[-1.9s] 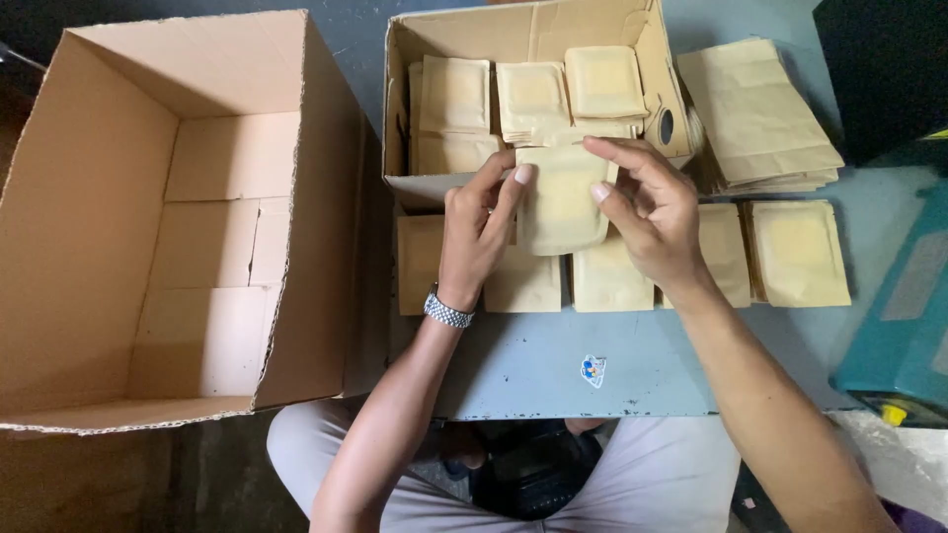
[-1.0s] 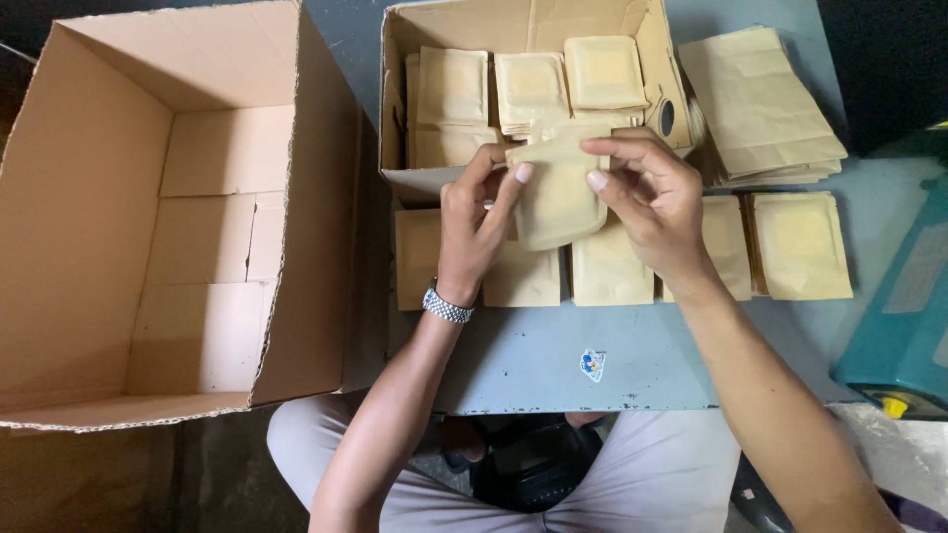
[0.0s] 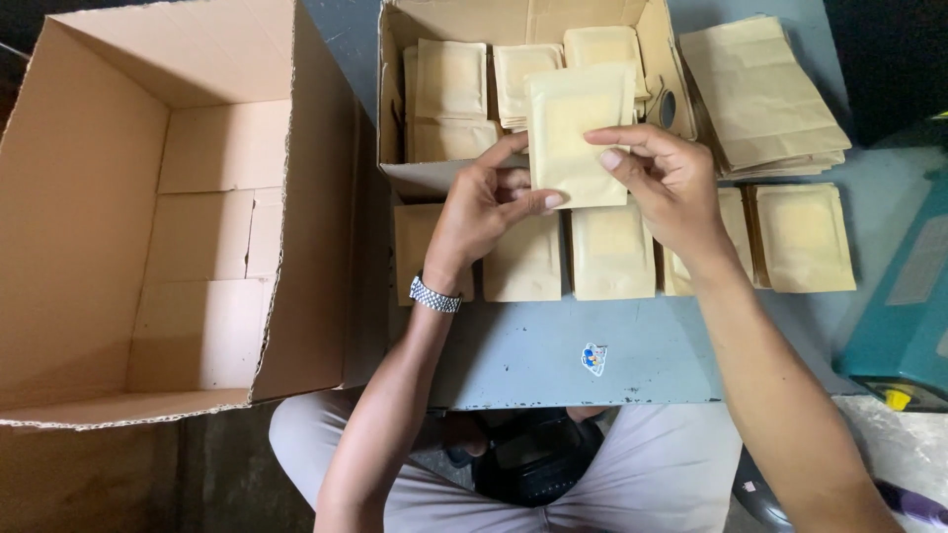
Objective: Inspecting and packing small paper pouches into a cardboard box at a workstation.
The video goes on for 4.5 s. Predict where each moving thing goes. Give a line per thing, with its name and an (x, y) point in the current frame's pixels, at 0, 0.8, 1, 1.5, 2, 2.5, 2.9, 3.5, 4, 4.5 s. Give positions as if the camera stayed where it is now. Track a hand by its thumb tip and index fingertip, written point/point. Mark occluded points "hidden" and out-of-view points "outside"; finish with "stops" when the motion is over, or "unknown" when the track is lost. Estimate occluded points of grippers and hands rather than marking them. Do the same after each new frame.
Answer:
small tan paper pouch: (579, 136) (592, 125) (601, 120) (558, 194) (550, 186) (521, 188) (458, 247) (424, 256) stops
left hand: (556, 203)/(547, 140) (558, 205)/(553, 149) (555, 206)/(554, 148) (518, 153)/(520, 168) (507, 146)/(513, 146) (479, 166)/(478, 161) (429, 233)/(420, 224) (394, 254)/(385, 230) (396, 251)/(390, 231) (413, 265)/(416, 226)
right hand: (596, 150)/(589, 128) (607, 149)/(613, 110) (617, 141)/(625, 99) (569, 188)/(564, 149) (575, 182)/(572, 165) (566, 191)/(556, 154) (497, 244)/(495, 231) (468, 263)/(457, 250) (459, 285)/(456, 246) (454, 308)/(450, 253)

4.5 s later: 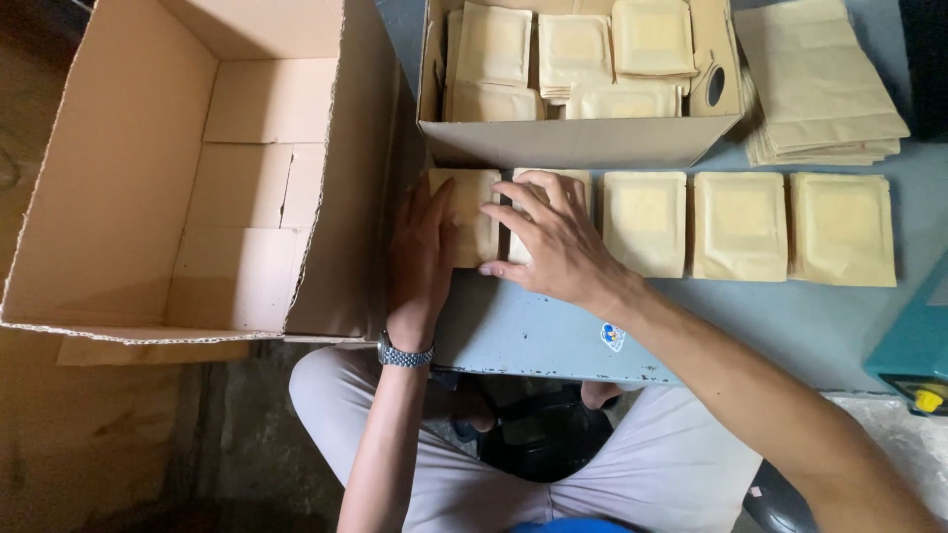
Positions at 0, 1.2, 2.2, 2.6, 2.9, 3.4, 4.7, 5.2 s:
small tan paper pouch: (624, 102) (624, 102) (624, 102) (624, 102) (624, 102) (616, 105) (557, 112) (586, 140)
left hand: (449, 221)/(454, 182) (500, 234)/(453, 185) (540, 96)/(536, 67) (534, 106)/(539, 83) (531, 115)/(533, 101) (528, 115)/(529, 109) (500, 109)/(497, 112) (519, 113)/(533, 132)
right hand: (484, 268)/(485, 213) (493, 264)/(486, 215) (681, 106)/(671, 84) (653, 96)/(641, 78) (613, 96)/(586, 82) (622, 114)/(592, 105) (605, 106)/(601, 117) (643, 104)/(648, 128)

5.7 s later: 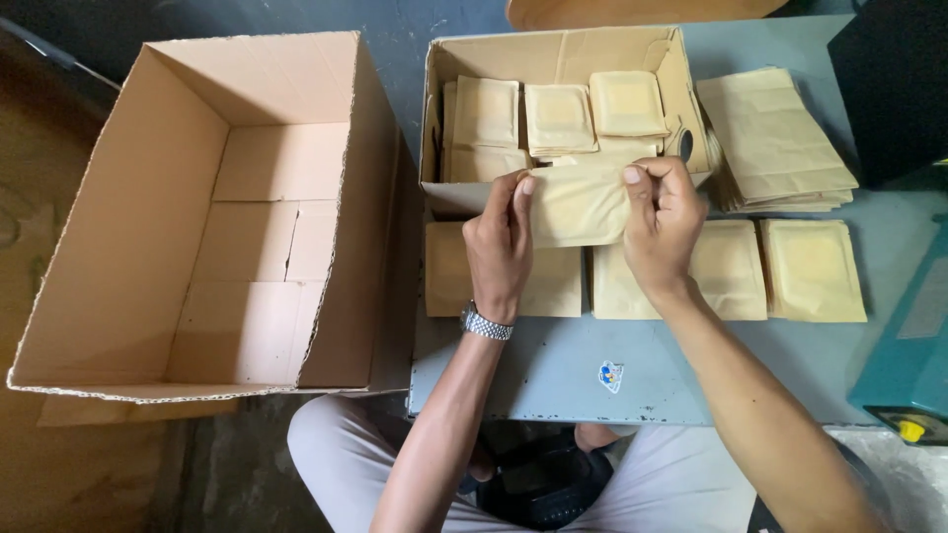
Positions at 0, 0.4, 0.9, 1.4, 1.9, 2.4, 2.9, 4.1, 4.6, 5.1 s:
small tan paper pouch: (576, 204) (538, 180) (543, 183) (588, 214) (593, 219) (555, 195) (616, 222) outside outside outside
left hand: (522, 184)/(531, 182) (464, 184)/(482, 175) (466, 180)/(486, 175) (538, 198)/(547, 188) (541, 204)/(550, 193) (487, 194)/(498, 180) (550, 208)/(561, 198) outside/(925, 286) outside outside/(938, 245)
right hand: (637, 163)/(630, 177) (595, 189)/(600, 215) (609, 182)/(598, 218) (642, 169)/(630, 204) (668, 172)/(648, 207) (618, 187)/(614, 224) (666, 244)/(658, 278) outside outside outside

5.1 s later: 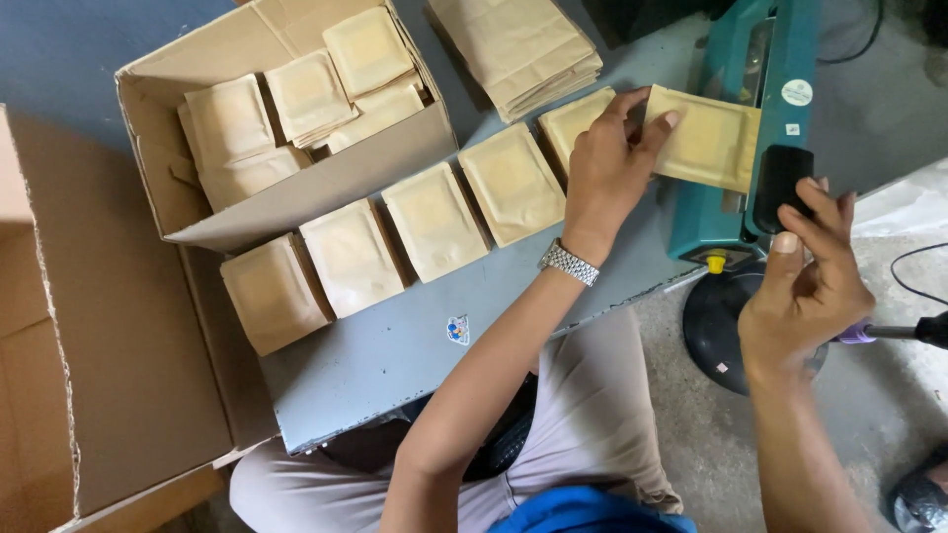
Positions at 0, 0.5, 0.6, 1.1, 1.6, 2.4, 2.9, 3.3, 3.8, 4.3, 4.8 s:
left hand: (671, 117)/(649, 95) (638, 128)/(643, 85) (638, 128)/(646, 86) (642, 163)/(660, 129) (633, 173)/(654, 143) (635, 177)/(654, 142) (635, 177)/(654, 142) (637, 179)/(655, 142) (635, 186)/(655, 140) stops

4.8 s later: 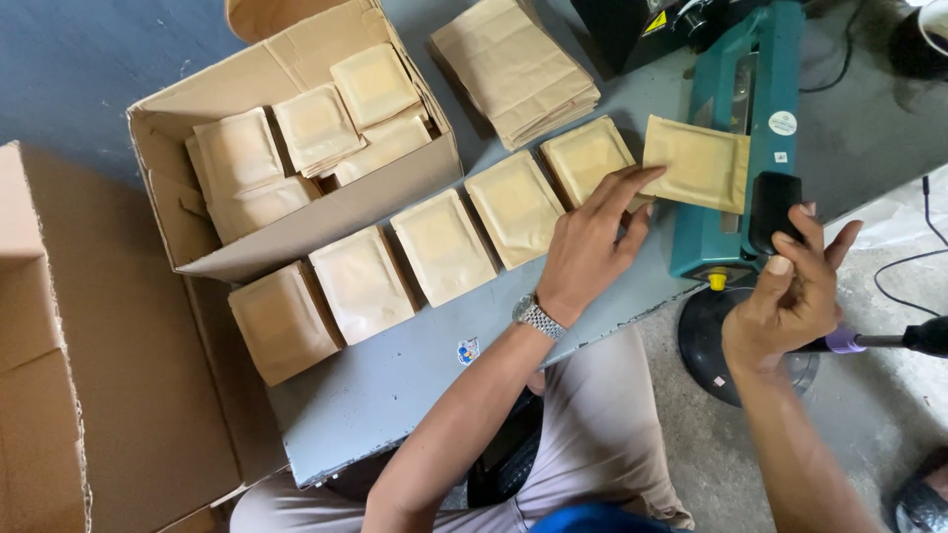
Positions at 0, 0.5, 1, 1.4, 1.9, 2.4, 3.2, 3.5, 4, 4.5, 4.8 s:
small tan paper pouch: (696, 164) (696, 165) (696, 172) (701, 172) (640, 173) (703, 170) (696, 162) (697, 156) stops
teal heat sealer lever with black grip: (781, 136) (782, 137) (781, 145) (788, 150) (821, 133) (812, 131) (784, 141) (781, 138) (780, 140) (782, 145) (785, 146)
left hand: (643, 209)/(661, 166) (642, 211)/(664, 165) (648, 204)/(665, 163) (640, 186)/(672, 162) (606, 155)/(586, 182) (679, 142)/(668, 168) (655, 148)/(650, 125) (635, 155)/(644, 126) (647, 163)/(656, 121) (665, 188)/(654, 130) (670, 197)/(651, 134)
right hand: (786, 257)/(775, 244) (787, 257)/(776, 244) (789, 262)/(776, 248) (801, 265)/(792, 241) (857, 230)/(851, 203) (847, 234)/(834, 211) (785, 253)/(786, 242) (781, 254)/(783, 242) (782, 254)/(782, 243) (784, 258)/(783, 246) (785, 262)/(782, 248)

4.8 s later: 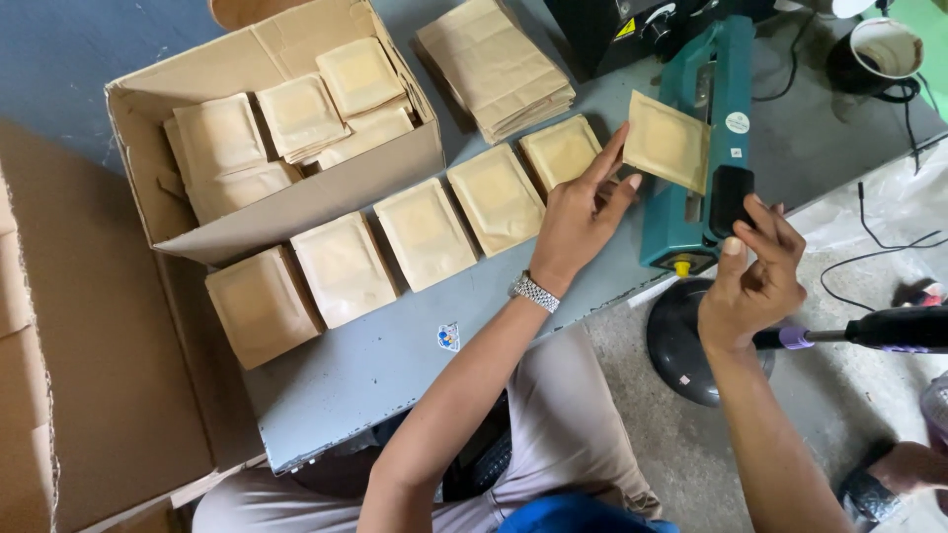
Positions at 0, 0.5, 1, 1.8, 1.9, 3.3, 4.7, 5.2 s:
small tan paper pouch: (667, 142) (673, 148) (669, 156) (669, 168) (667, 171) (528, 291) (341, 173) (351, 188)
teal heat sealer lever with black grip: (735, 135) (742, 142) (747, 153) (750, 167) (757, 171) (795, 170) hidden hidden
left hand: (637, 182)/(621, 124) (637, 193)/(634, 133) (626, 195)/(642, 154) (630, 203)/(645, 172) (620, 201)/(632, 174) (507, 253)/(500, 255) (283, 151)/(310, 169) (290, 165)/(320, 184)
right hand: (737, 239)/(734, 228) (740, 244)/(740, 233) (745, 255)/(747, 237) (749, 261)/(744, 246) (754, 263)/(747, 248) (510, 246)/(524, 236) (344, 118)/(369, 138) (362, 141)/(382, 165)

